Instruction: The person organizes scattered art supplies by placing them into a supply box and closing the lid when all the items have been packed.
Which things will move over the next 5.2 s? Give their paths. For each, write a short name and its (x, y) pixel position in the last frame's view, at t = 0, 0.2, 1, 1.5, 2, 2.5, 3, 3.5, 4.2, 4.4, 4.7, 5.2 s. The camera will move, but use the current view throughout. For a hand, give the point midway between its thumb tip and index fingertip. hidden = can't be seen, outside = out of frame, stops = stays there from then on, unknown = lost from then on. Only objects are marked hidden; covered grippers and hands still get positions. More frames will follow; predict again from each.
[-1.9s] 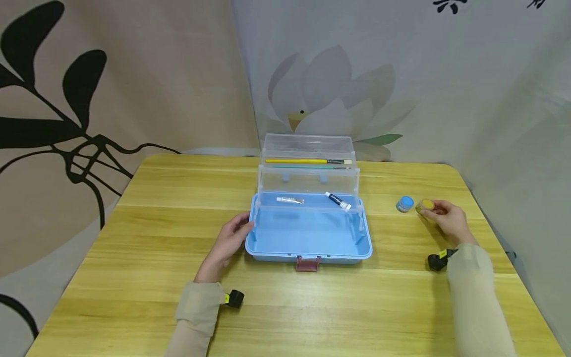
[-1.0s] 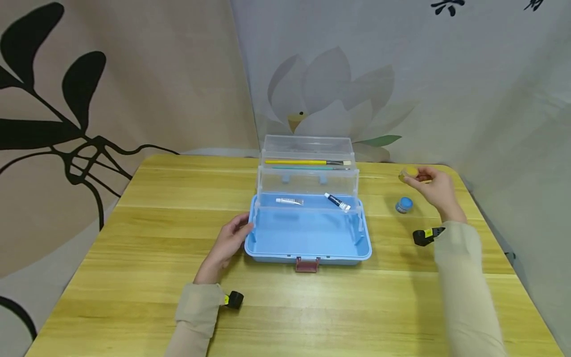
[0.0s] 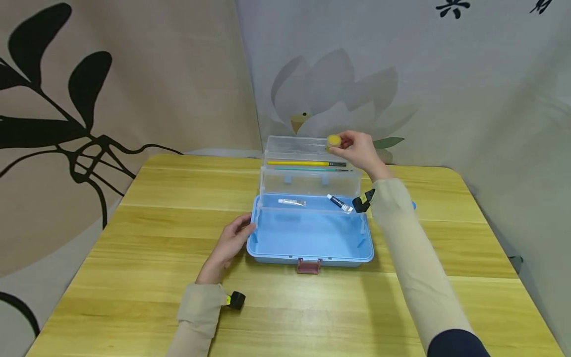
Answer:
yellow paint jar: (334, 143) (321, 141) (298, 143) stops
right hand: (327, 147) (315, 145) (292, 146) (292, 148) (291, 148) (293, 146) (292, 144) (296, 141) (338, 141) (351, 146) (371, 157) (398, 181)

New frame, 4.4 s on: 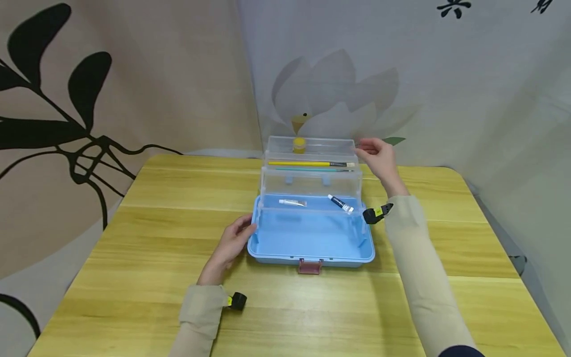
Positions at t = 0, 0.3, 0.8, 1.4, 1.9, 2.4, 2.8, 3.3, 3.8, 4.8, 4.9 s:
blue paint jar: (406, 208) (406, 208) (406, 208) (406, 208) (408, 207) (408, 206) (403, 185) (389, 160) (361, 142) (334, 145) (333, 145)
right hand: (352, 146) (371, 157) (398, 181) (404, 196) (404, 204) (403, 205) (397, 184) (381, 160) (354, 143) (328, 146) (327, 147)

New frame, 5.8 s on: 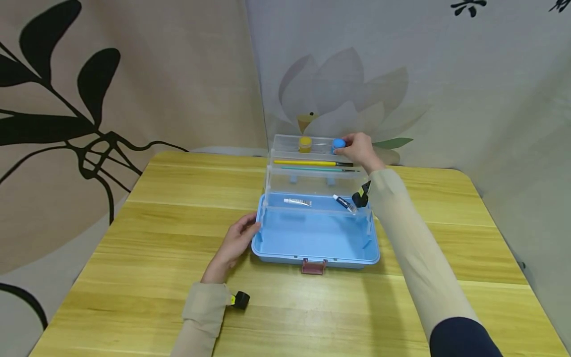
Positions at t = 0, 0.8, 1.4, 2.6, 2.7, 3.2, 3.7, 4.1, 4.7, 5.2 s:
right hand: (332, 148) (361, 141) (356, 172) (354, 173) (353, 172) (356, 165) (363, 161) (365, 161) (372, 167) (377, 176)

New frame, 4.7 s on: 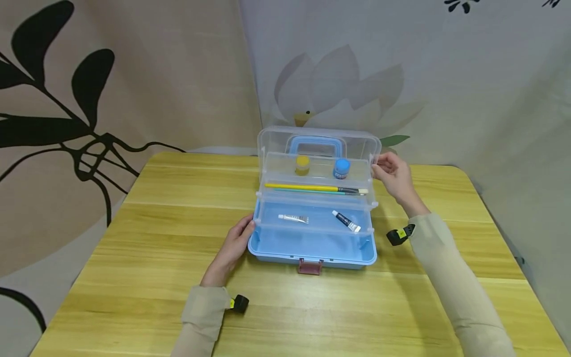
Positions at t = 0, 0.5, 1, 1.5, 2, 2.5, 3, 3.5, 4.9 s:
blue supply box with clear lid: (314, 208) (314, 210) (315, 213) (314, 216) (315, 220) stops
right hand: (368, 165) (374, 174) (380, 184) (380, 200) (380, 220) (376, 241) (370, 248) (368, 250) (323, 279)

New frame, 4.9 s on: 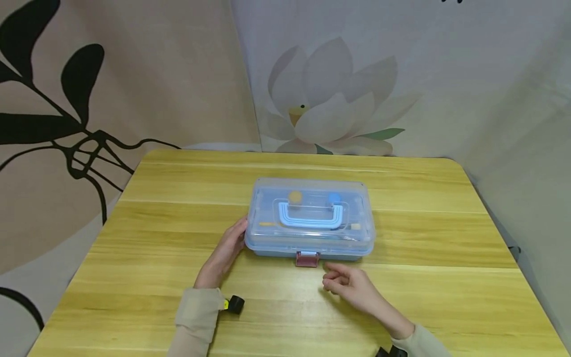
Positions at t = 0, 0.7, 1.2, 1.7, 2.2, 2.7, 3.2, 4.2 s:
left hand: (247, 216) (247, 216) (247, 217) (247, 216) (246, 216) (260, 232) (265, 235) (264, 239)
right hand: (319, 272) (312, 273) (311, 283) (312, 263) (318, 254) (340, 236) (344, 237) (340, 241)

